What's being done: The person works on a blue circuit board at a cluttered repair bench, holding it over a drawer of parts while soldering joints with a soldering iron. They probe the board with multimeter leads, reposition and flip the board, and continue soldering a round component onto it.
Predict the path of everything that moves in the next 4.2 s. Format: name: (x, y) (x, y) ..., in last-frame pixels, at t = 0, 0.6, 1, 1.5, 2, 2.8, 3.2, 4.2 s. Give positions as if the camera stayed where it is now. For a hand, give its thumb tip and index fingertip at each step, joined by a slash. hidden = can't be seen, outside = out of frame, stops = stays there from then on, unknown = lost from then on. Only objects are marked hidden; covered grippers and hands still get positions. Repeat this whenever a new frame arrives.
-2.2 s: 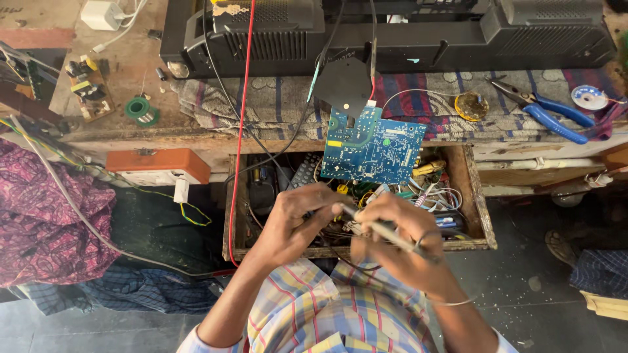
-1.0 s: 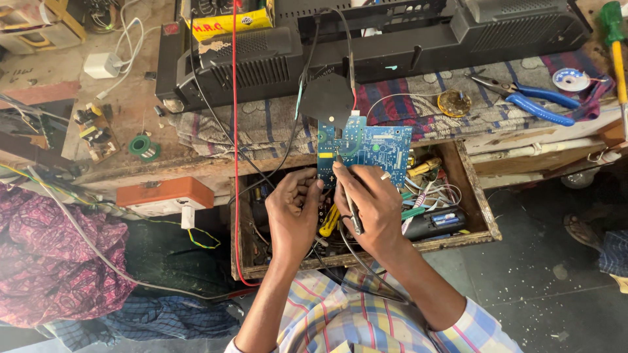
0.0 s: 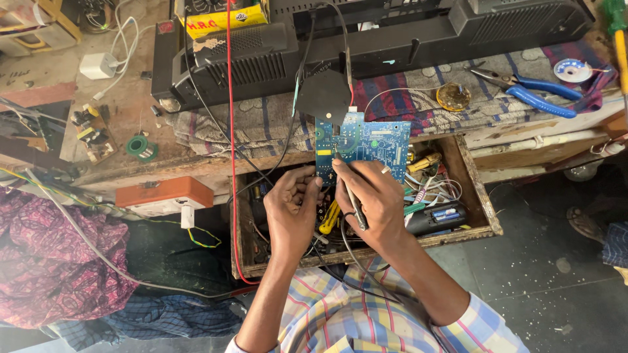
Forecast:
blue circuit board: (362, 149) (361, 149) (361, 149) (362, 148) (361, 149) (358, 149) (354, 153) (347, 152)
cream multimeter probe with black lead: (352, 200) (351, 203) (352, 200) (353, 194) (347, 201) (383, 169) (372, 112) (363, 110)
left hand: (318, 180)/(315, 168) (318, 180)/(315, 168) (318, 180)/(315, 169) (323, 184)/(317, 164) (323, 184)/(316, 159) (324, 184)/(316, 155) (328, 188)/(313, 156) (329, 188)/(312, 155)
right hand: (342, 181)/(337, 158) (342, 184)/(336, 162) (342, 182)/(340, 160) (341, 174)/(343, 157) (340, 180)/(336, 160) (356, 160)/(358, 141) (351, 127)/(356, 117) (339, 128)/(350, 117)

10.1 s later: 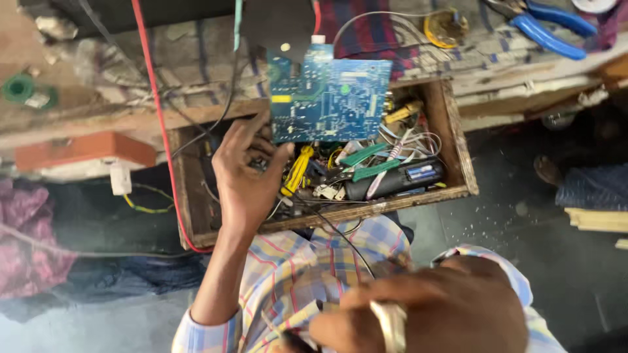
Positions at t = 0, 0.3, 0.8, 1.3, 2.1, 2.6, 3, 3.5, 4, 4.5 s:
cream multimeter probe with black lead: hidden (413, 211) (392, 285) (302, 294) (346, 288) (370, 205) (352, 186) (388, 185) (378, 179) (355, 123)
red multimeter probe with red lead: hidden hidden hidden (164, 321) (253, 232) (263, 184) (299, 194) (284, 200) (291, 193) (259, 160)
left hand: (290, 149)/(270, 107) (248, 161)/(232, 126) (199, 230)/(182, 221) (143, 299)/(162, 288) (285, 247)/(261, 156) (272, 192)/(268, 182) (285, 201)/(279, 211) (277, 174)/(263, 182) (259, 190)/(287, 175) (286, 146)/(287, 110)

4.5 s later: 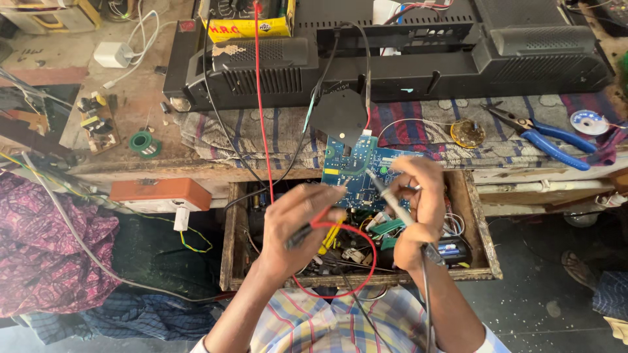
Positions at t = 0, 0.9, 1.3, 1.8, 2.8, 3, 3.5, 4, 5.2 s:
cream multimeter probe with black lead: (394, 204) (384, 212) (382, 210) (381, 207) (398, 185) stops
red multimeter probe with red lead: (312, 225) (316, 197) stops
left hand: (334, 216)/(343, 188) (332, 196)/(335, 168) (331, 195)/(336, 167) (331, 195)/(333, 164) (336, 192)/(335, 168) stops
right hand: (403, 199)/(383, 179) (363, 195)/(369, 181) (362, 195)/(367, 181) (362, 193)/(368, 176) (373, 182)/(375, 165) (371, 181)/(370, 165) stops

